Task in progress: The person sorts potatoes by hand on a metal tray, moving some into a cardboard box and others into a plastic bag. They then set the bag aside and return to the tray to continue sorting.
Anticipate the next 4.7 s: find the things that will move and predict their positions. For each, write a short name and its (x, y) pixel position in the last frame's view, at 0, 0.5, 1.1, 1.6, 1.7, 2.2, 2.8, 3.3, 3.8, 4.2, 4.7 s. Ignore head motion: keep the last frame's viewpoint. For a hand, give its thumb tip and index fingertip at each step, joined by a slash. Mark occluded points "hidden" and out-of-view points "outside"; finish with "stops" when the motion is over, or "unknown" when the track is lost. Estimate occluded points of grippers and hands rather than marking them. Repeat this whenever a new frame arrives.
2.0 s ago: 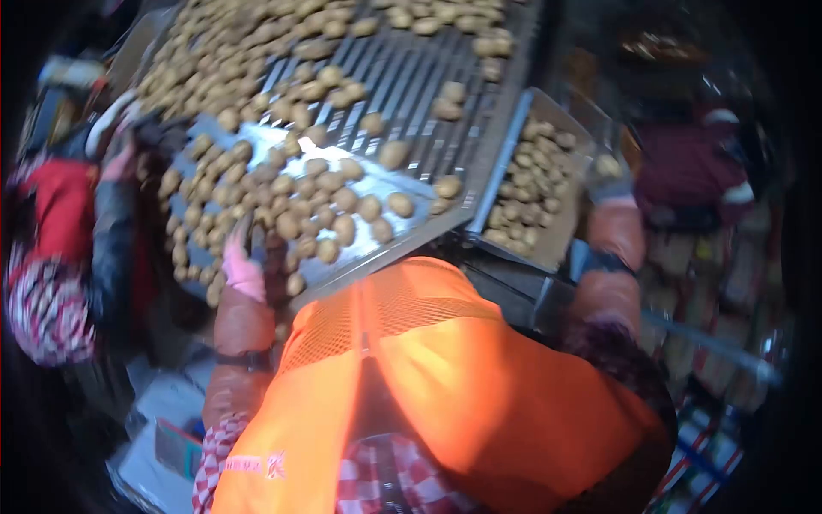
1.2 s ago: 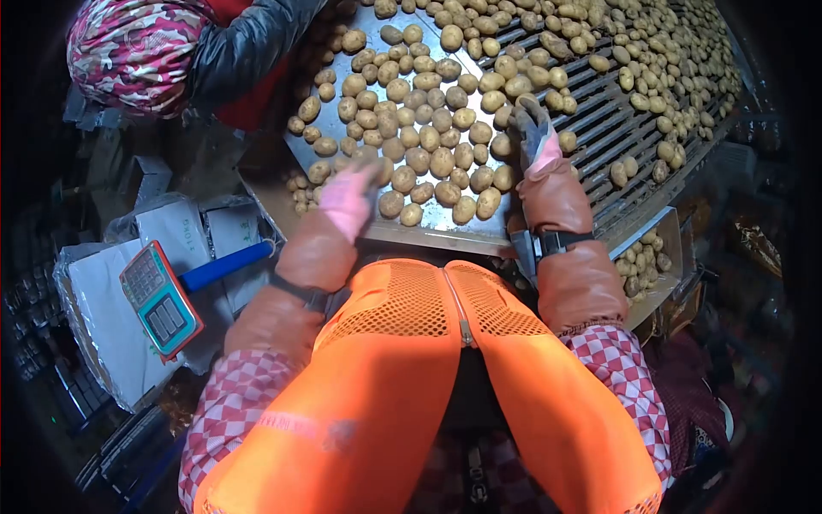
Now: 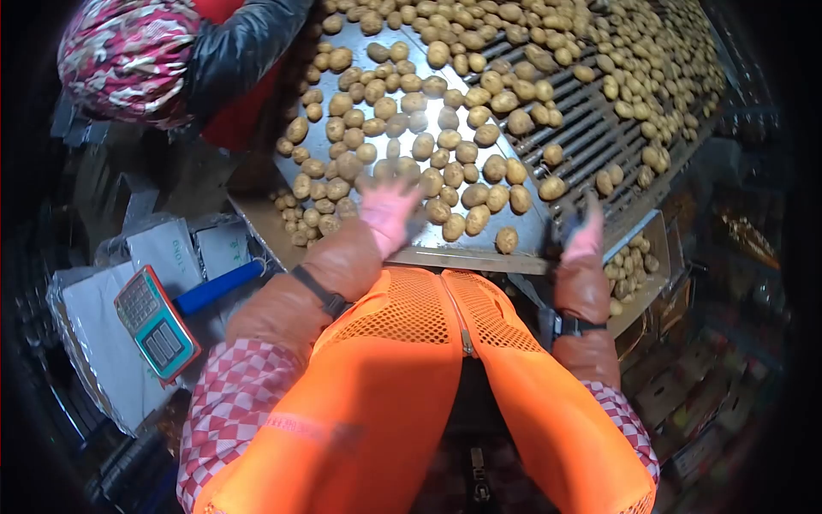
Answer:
left hand: (417, 215)/(424, 187) (346, 164)/(341, 135) (420, 140)/(422, 105) (402, 210)/(405, 171) (388, 211)/(388, 171) (407, 198)/(411, 166) (367, 103)/(378, 81) (370, 132)/(367, 112) (371, 149)/(379, 140) (241, 260)/(222, 263) (360, 201)/(365, 170)
right hand: (579, 202)/(586, 187) (432, 225)/(417, 187) (479, 181)/(479, 165) (442, 141)/(436, 111) (420, 174)/(409, 148) (516, 195)/(521, 170) (473, 212)/(476, 182) (499, 193)/(501, 178) (447, 172)/(442, 152) (454, 125)/(464, 104) (509, 194)/(521, 170)

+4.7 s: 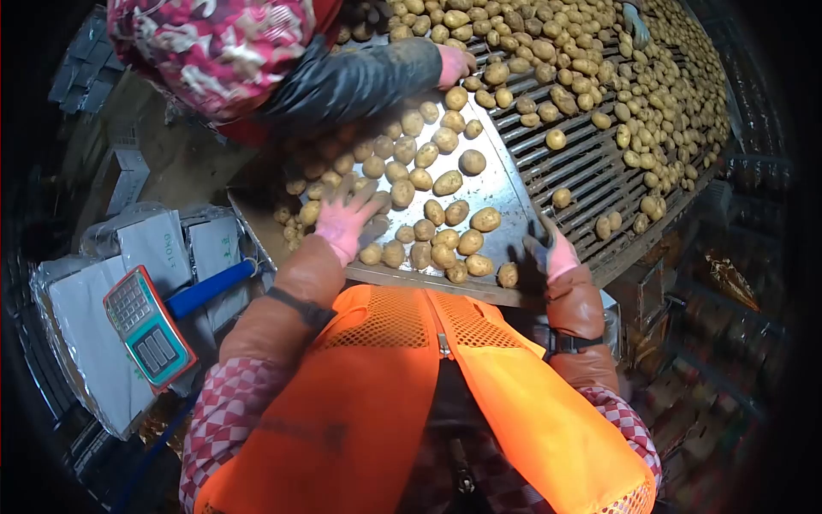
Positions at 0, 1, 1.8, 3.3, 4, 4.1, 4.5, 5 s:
handful of potatoes: hidden hidden hidden hidden (544, 180) (534, 177) (496, 165) (531, 204)
left hand: (374, 226)/(383, 197) (367, 140)/(361, 124) (397, 248)/(441, 234) (411, 193)/(406, 156) (401, 157)/(404, 136) (426, 139)/(426, 119) (400, 157)/(402, 144) (405, 192)/(408, 193)
right hand: (520, 237)/(532, 213) (442, 113)/(449, 88) (505, 214)/(520, 185) (561, 125)/(565, 117) (545, 168)/(539, 153) (508, 164)/(503, 145) (492, 169)/(496, 154) (546, 185)/(521, 179)

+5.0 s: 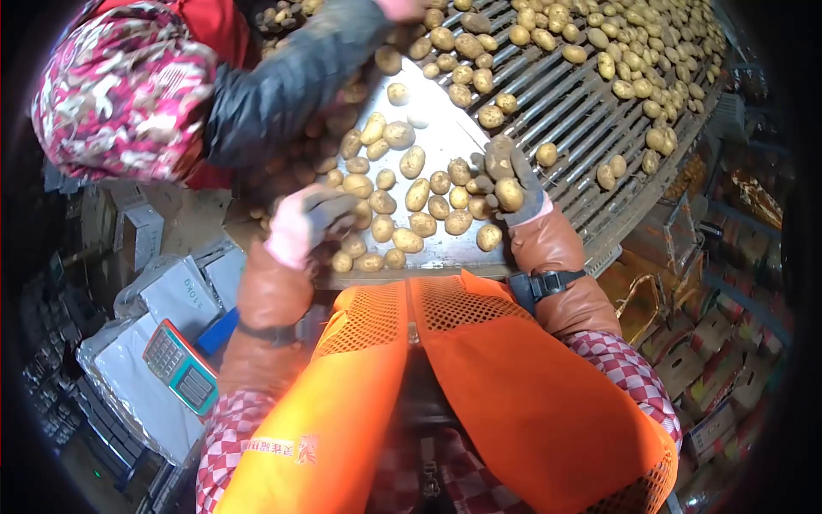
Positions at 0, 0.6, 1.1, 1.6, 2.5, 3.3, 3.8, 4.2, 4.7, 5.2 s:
handful of large potatoes: hidden hidden hidden hidden (529, 234) (538, 248) (610, 301) (635, 338) (615, 269) (541, 217)
handful of potatoes: (503, 175) (468, 225) (608, 302) hidden hidden hidden hidden hidden hidden hidden
round brown potato: hidden hidden hidden hidden hidden (528, 217) (615, 275) (662, 328) hidden hidden
left hand: (347, 208)/(352, 207) (333, 210)/(334, 194) (419, 152)/(401, 129) (505, 197)/(506, 206) (362, 130)/(343, 112) (433, 245)/(431, 207) (451, 227)/(460, 189) (455, 222)/(459, 183) (457, 231)/(457, 191) (401, 233)/(389, 207)
right hand: (514, 149)/(486, 149) (457, 216)/(451, 196) (617, 287)/(616, 275) (590, 232)/(570, 209) (527, 196)/(505, 200) (534, 226)/(522, 199) (617, 290)/(607, 267) (648, 329)/(648, 316) (625, 255)/(617, 250) (536, 185)/(519, 197)

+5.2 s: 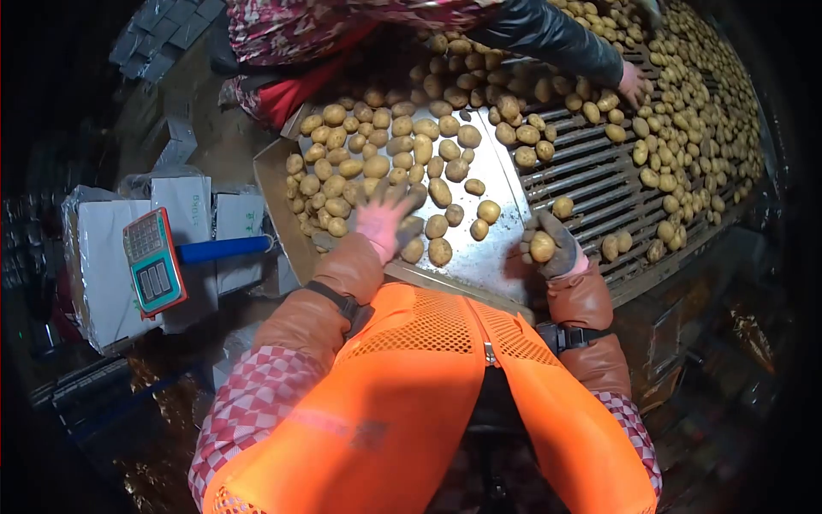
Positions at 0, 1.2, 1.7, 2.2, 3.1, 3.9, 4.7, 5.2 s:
handful of large potatoes: (542, 247) (497, 212) (492, 208) (517, 201) (539, 220) (563, 267) (546, 322) (522, 387)
left hand: (414, 221)/(413, 193) (380, 107)/(380, 96) (335, 142)/(338, 137) (488, 170)/(483, 153) (436, 241)/(452, 207) (451, 200)/(463, 183) (463, 129)/(461, 127) (494, 299)/(506, 290)
right hand: (547, 215)/(528, 224) (506, 187)/(473, 184) (511, 179)/(472, 185) (540, 176)/(499, 164) (576, 202)/(538, 187) (597, 253)/(562, 230) (580, 326)/(566, 307) (545, 398)/(537, 372)

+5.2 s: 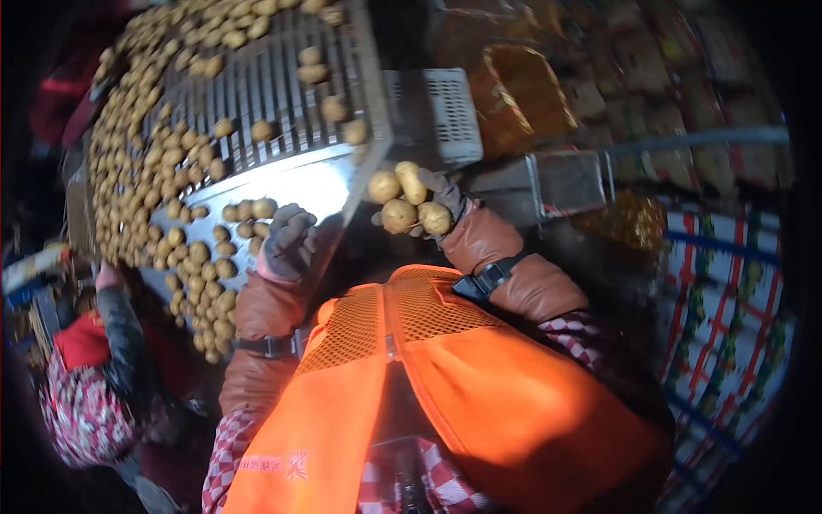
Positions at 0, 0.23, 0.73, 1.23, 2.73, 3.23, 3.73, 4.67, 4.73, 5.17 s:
plastic-lined white cardboard box: outside outside outside outside outside outside outside outside (431, 509) (384, 439)
handful of large potatoes: (407, 200) (502, 232) (594, 277) (590, 263) (515, 216) (430, 329) (435, 297) outside outside outside
left hand: (304, 228)/(301, 212) (377, 214)/(379, 211) (553, 158)/(543, 143) (404, 202)/(396, 182) (401, 370)/(404, 364) outside outside outside (500, 507)/(494, 505) (441, 458)/(435, 461)
right hand: (427, 170)/(396, 179) (529, 211)/(507, 215) (617, 277)/(612, 276) (604, 266)/(603, 263) (535, 228)/(503, 224) (423, 329)/(392, 349) (431, 299)/(406, 303) outside outside (187, 475)/(204, 458)

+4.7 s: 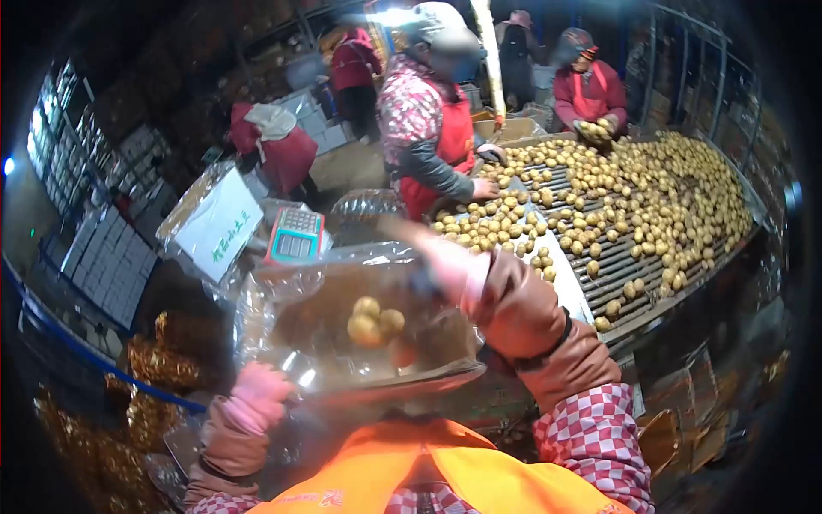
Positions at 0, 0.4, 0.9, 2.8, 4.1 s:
plastic-lined white cardboard box: (357, 328) (372, 339) (368, 356) (387, 373) (379, 377)
left hand: (286, 401)/(292, 397) (318, 384)/(314, 377) (317, 377)/(320, 372) (351, 410)/(348, 408) (357, 401)/(344, 391)
right hand: (396, 250)/(393, 232) (445, 166)/(438, 185) (486, 360)/(485, 353) (501, 266)/(497, 245) (665, 409)/(660, 409)

